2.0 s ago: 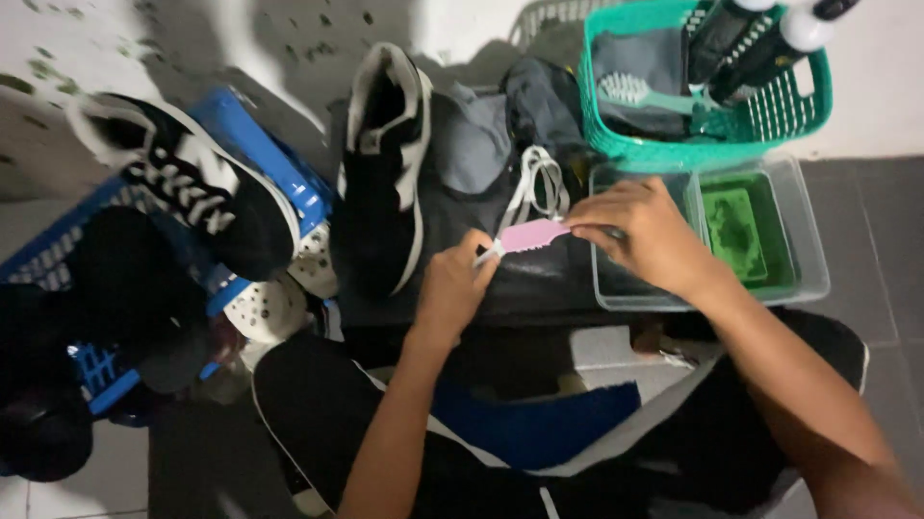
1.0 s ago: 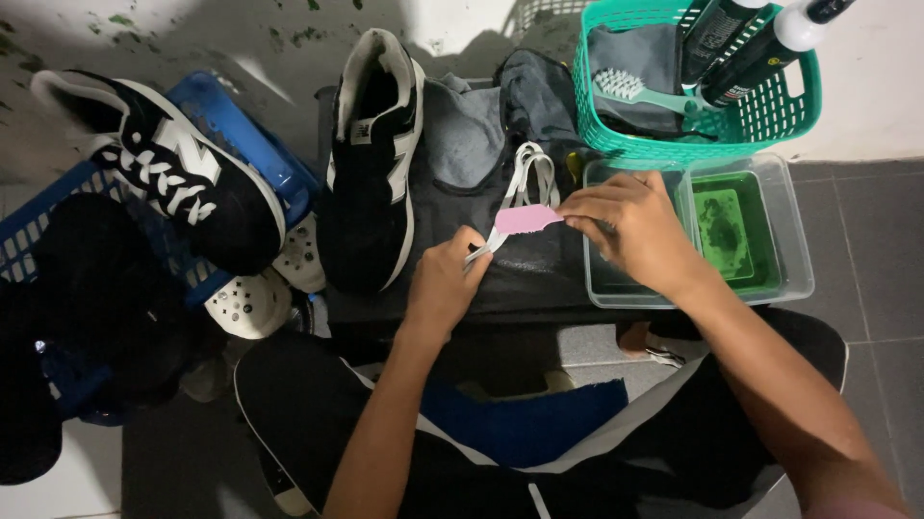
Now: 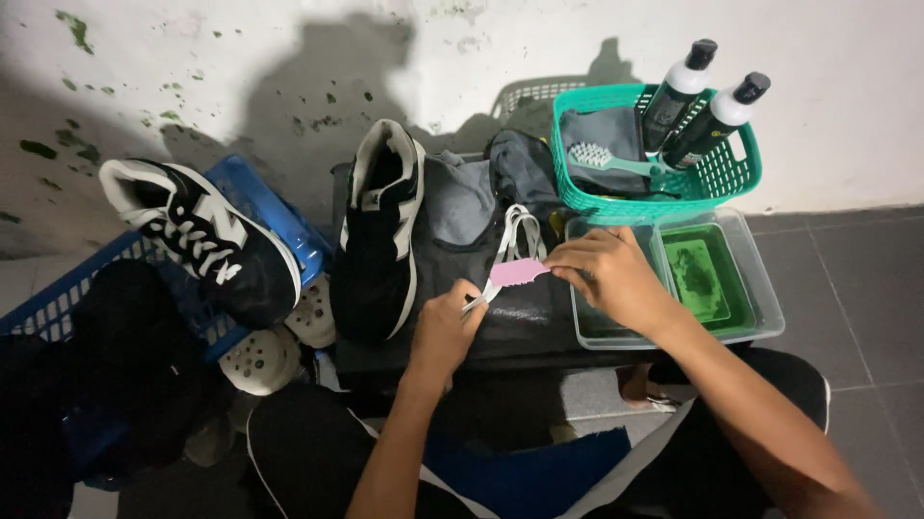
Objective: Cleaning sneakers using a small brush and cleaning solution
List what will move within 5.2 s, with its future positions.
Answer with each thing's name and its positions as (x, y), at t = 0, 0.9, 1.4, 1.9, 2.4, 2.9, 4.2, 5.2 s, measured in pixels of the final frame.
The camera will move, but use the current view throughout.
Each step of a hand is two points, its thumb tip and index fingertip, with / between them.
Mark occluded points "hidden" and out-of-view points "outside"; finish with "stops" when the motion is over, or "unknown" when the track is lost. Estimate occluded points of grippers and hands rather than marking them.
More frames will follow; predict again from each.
left hand: (485, 306)/(477, 302) (490, 303)/(478, 303) (481, 279)/(474, 280) (479, 280)/(473, 275) (477, 282)/(469, 283) (468, 281)/(465, 273) (470, 286)/(467, 282) (471, 288)/(469, 280)

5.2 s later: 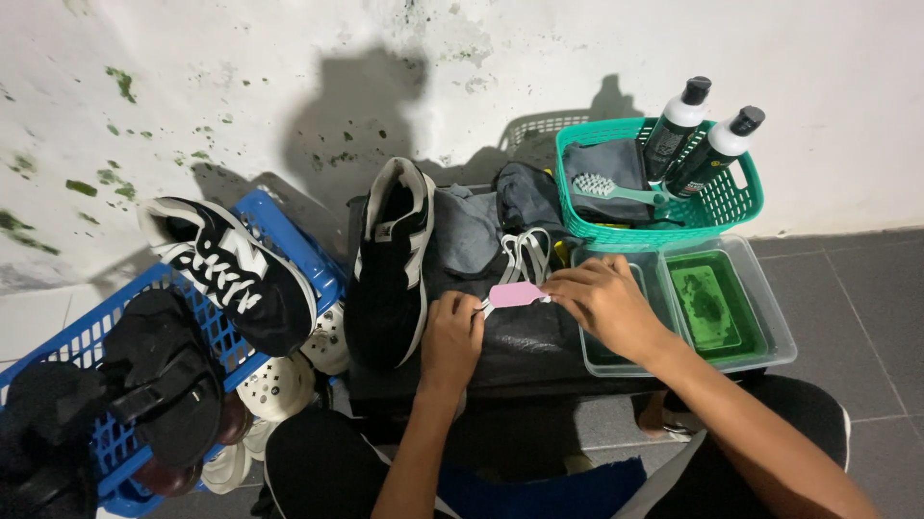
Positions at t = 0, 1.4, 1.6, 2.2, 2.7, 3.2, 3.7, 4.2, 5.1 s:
pink cleaning brush: (525, 294) (524, 298) (525, 299) (526, 292) (525, 296) (533, 277) (519, 296) (527, 283) (516, 298)

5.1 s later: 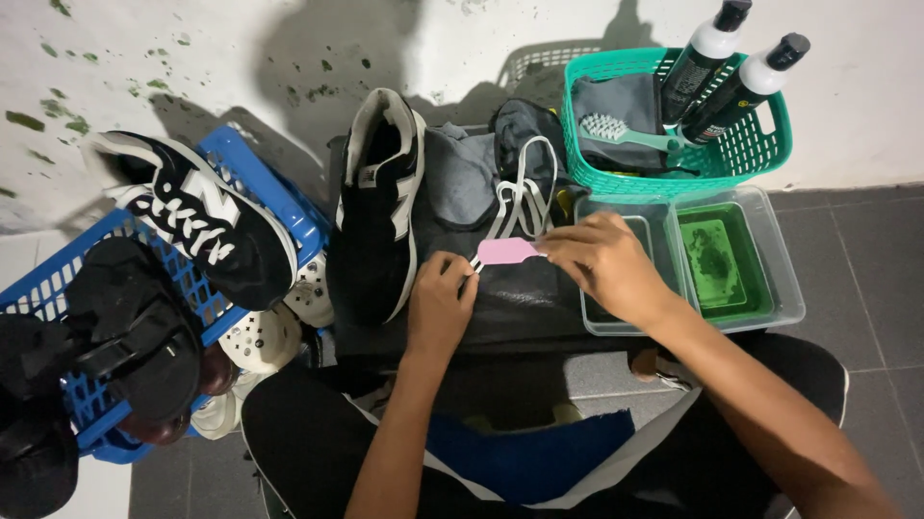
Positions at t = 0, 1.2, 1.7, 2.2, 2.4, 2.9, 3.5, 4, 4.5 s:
pink cleaning brush: (515, 251) (530, 249) (538, 253) (538, 252) (540, 256) (543, 257) (541, 252) (623, 228) (649, 245)
right hand: (547, 254)/(541, 254) (561, 257)/(551, 257) (579, 261)/(561, 259) (570, 255)/(555, 255) (575, 256)/(554, 255) (583, 262)/(560, 259) (577, 251)/(551, 246) (677, 250)/(637, 219) (679, 270)/(653, 238)

